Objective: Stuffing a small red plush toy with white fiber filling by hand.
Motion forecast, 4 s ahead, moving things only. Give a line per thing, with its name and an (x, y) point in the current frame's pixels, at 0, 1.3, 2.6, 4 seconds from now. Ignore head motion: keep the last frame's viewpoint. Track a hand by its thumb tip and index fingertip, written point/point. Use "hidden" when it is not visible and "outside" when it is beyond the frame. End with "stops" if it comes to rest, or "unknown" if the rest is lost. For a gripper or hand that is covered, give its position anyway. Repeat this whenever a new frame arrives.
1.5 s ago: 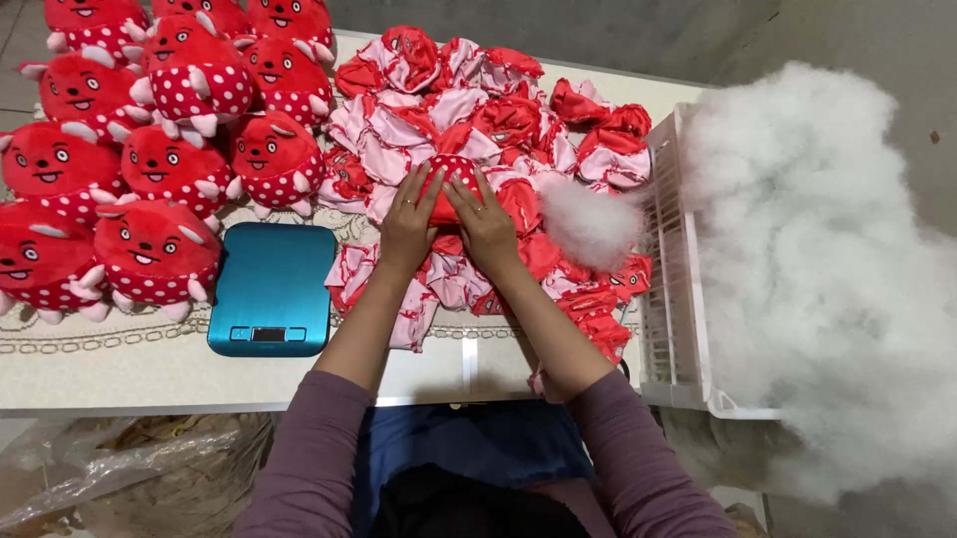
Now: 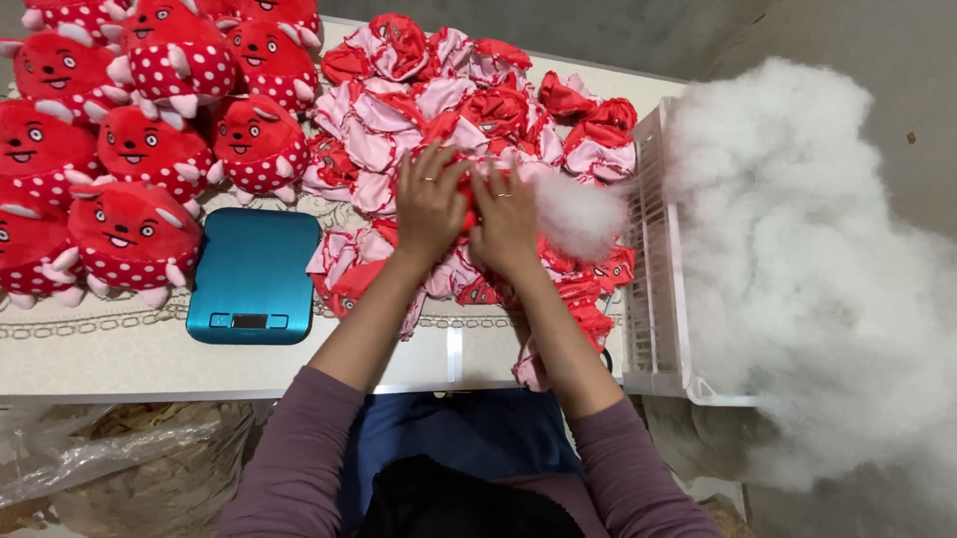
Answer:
red polka-dot plush toy: (467, 197) (417, 210) stops
ball of white fiber filling: (577, 215) (548, 199) (568, 208) (547, 205)
small tuft of white fiber: hidden hidden (485, 175) (446, 164)
left hand: (453, 193)/(471, 161) (513, 199)/(516, 184) (471, 164)/(473, 150) (455, 196)/(438, 122)
right hand: (475, 225)/(469, 171) (512, 212)/(489, 162) (491, 190)/(514, 125) (448, 189)/(452, 152)

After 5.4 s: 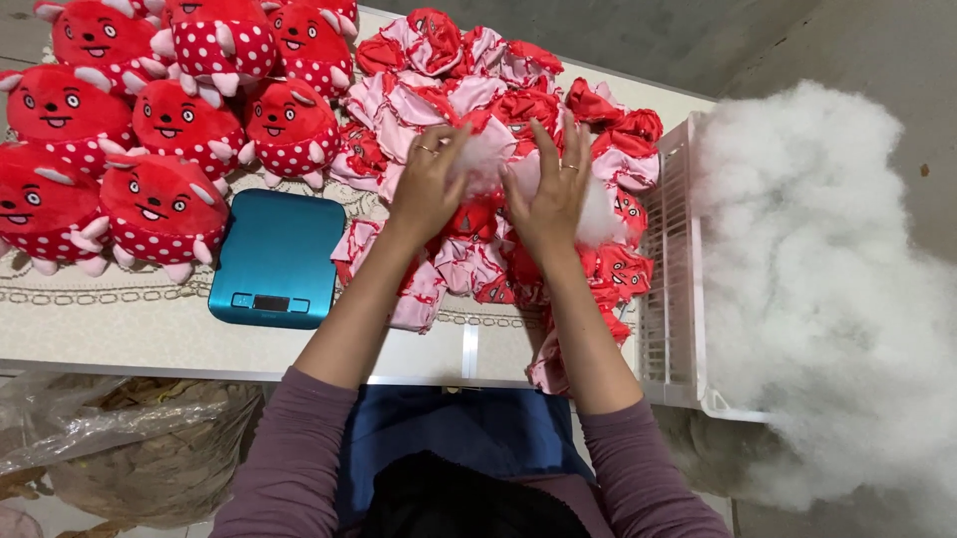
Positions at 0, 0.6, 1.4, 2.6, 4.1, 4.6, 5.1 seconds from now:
red polka-dot plush toy: (470, 212) (469, 186) (472, 169) (486, 171) (494, 162) stops
small tuft of white fiber: (481, 158) (512, 169) (464, 200) hidden hidden hidden hidden
small tuft of white fiber: (525, 176) (545, 179) stops
left hand: (465, 171)/(474, 121) (468, 213)/(472, 165) (447, 179)/(445, 133) (447, 167)/(439, 137) (474, 176)/(475, 148) (469, 177)/(469, 144) (465, 181)/(459, 139)
right hand: (500, 166)/(530, 121) (497, 177)/(500, 155) (467, 202)/(466, 187) (451, 171)/(448, 153) (477, 156)/(483, 151) (471, 182)/(470, 139) (473, 182)/(484, 138)

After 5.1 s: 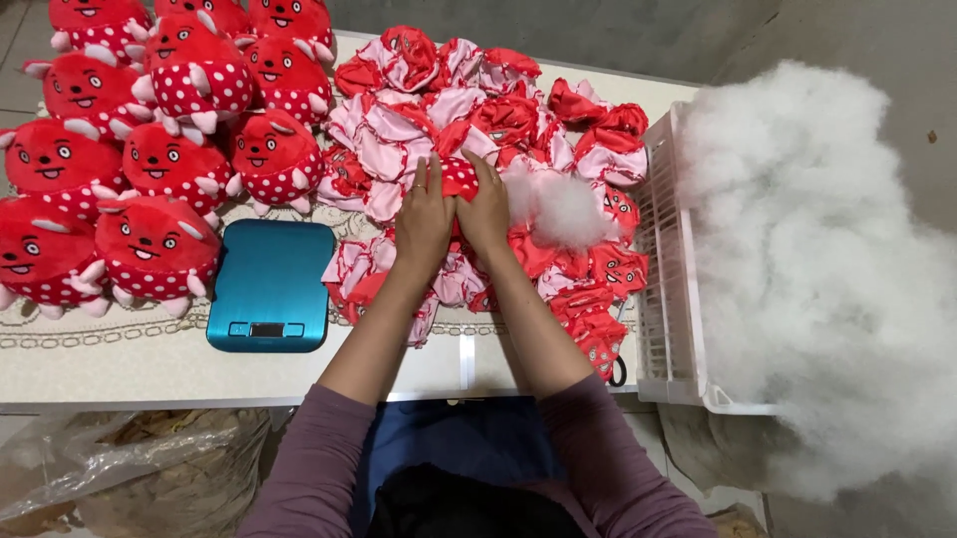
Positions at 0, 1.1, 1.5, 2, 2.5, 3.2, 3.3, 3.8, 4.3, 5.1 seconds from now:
red polka-dot plush toy: (455, 182) (453, 176) (456, 169) (461, 180) (456, 184) (465, 203) (465, 197) (464, 190) (468, 196) (469, 183)
small tuft of white fiber: (519, 191) (519, 191) (519, 191) (519, 191) (519, 191) (513, 191) (508, 185) (474, 198) (469, 198) hidden
left hand: (448, 195)/(437, 154) (442, 185)/(435, 148) (454, 183)/(450, 146) (454, 194)/(452, 160) (458, 204)/(459, 175) (454, 207)/(465, 166) (453, 192)/(455, 158) (458, 185)/(457, 139) (447, 189)/(452, 166) (447, 178)/(457, 144)
right hand: (456, 195)/(463, 150) (451, 186)/(451, 139) (457, 180)/(452, 133) (451, 181)/(453, 164) (458, 179)/(461, 177) (504, 199)/(496, 186) (517, 180)/(500, 168) (484, 210)/(484, 188) (477, 185)/(472, 177) (466, 189)/(464, 178)

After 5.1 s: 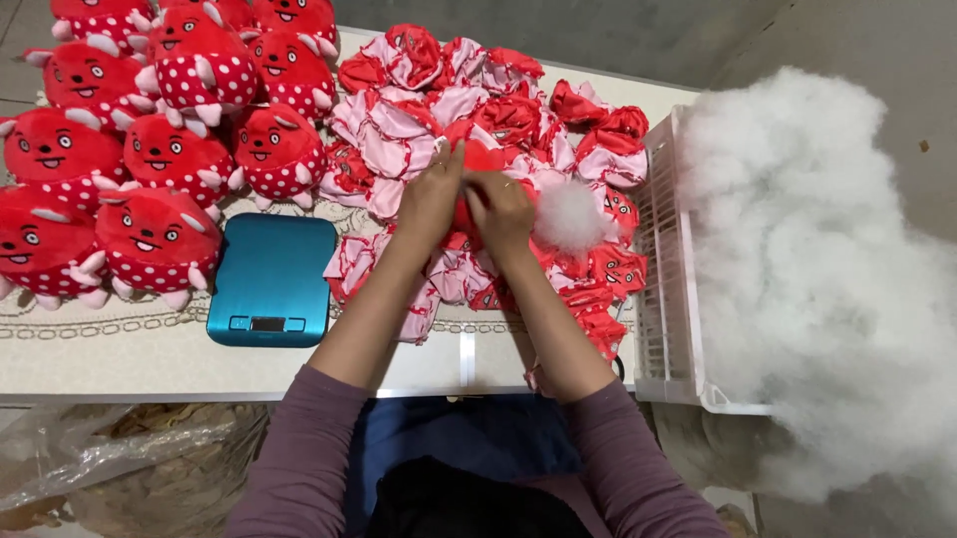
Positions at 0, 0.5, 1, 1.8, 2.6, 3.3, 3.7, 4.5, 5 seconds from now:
red polka-dot plush toy: (471, 182) (452, 181) (443, 196) (455, 198) (451, 195) (458, 188) (458, 206) (465, 194) (468, 178)
left hand: (449, 177)/(460, 143) (433, 188)/(439, 143) (435, 200)/(448, 159) (447, 189)/(454, 159) (440, 169)/(450, 152) (424, 178)/(459, 150) (424, 197)/(466, 166) (445, 202)/(472, 156) (433, 189)/(461, 153)
right hand: (468, 188)/(466, 177) (435, 203)/(482, 145) (426, 236)/(450, 154) (446, 231)/(466, 157) (451, 230)/(455, 164) (459, 202)/(471, 153) (461, 203)/(459, 184) (459, 203)/(468, 165) (450, 210)/(477, 145)

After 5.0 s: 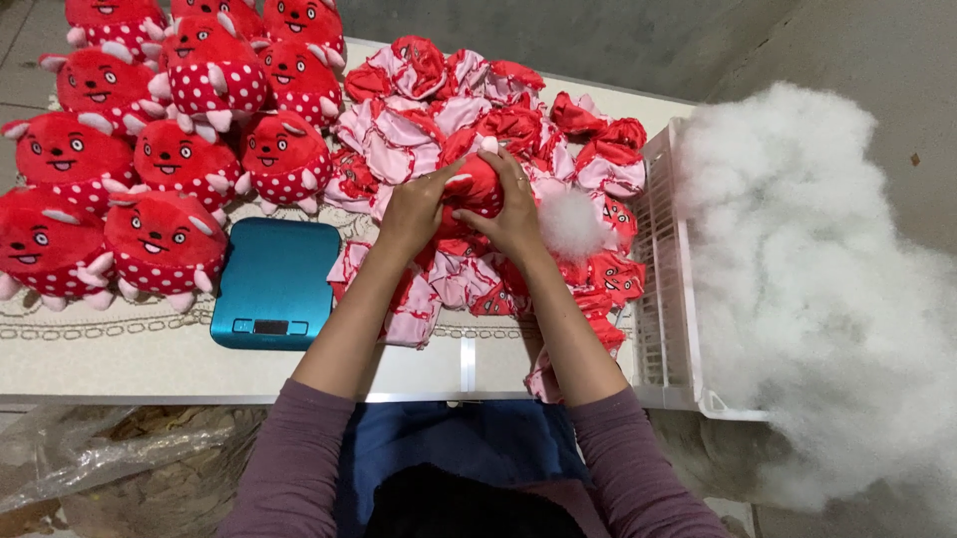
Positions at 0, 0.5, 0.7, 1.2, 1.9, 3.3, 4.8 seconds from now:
red polka-dot plush toy: (471, 185) (460, 200) (458, 198) (455, 190) (468, 168) (454, 190) (452, 192)
left hand: (436, 195)/(465, 161) (451, 191)/(453, 163) (456, 188)/(453, 169) (450, 197)/(459, 158) (441, 188)/(455, 134) (445, 209)/(450, 178) (455, 195)/(451, 178)
right hand: (454, 216)/(481, 152) (454, 249)/(457, 164) (473, 218)/(457, 166) (455, 231)/(462, 161) (451, 197)/(490, 125) (475, 200)/(470, 191) (465, 190)/(460, 175)

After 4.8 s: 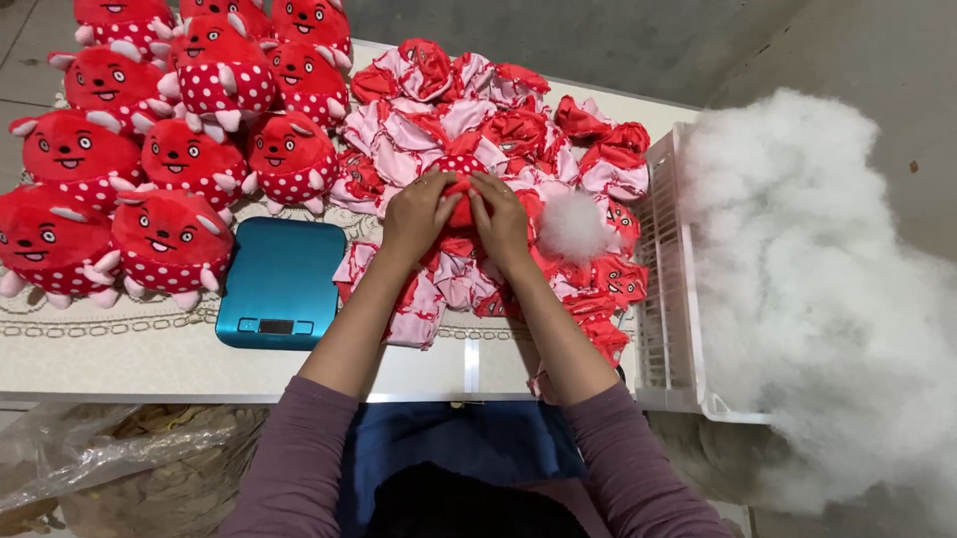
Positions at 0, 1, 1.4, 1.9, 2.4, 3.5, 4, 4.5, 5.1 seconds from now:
left hand: (460, 197)/(457, 180) (458, 201)/(455, 195) (454, 205)/(458, 196) (449, 202)/(457, 187) (453, 199)/(469, 172) (464, 228)/(478, 178) (448, 200)/(470, 176) (448, 202)/(466, 190) (448, 195)/(463, 184)
right hand: (470, 192)/(466, 177) (452, 212)/(457, 177) (461, 202)/(459, 196) (467, 197)/(466, 194) (471, 214)/(472, 191) (481, 204)/(482, 201) (478, 199)/(480, 196) (470, 206)/(471, 209) (487, 209)/(476, 187)

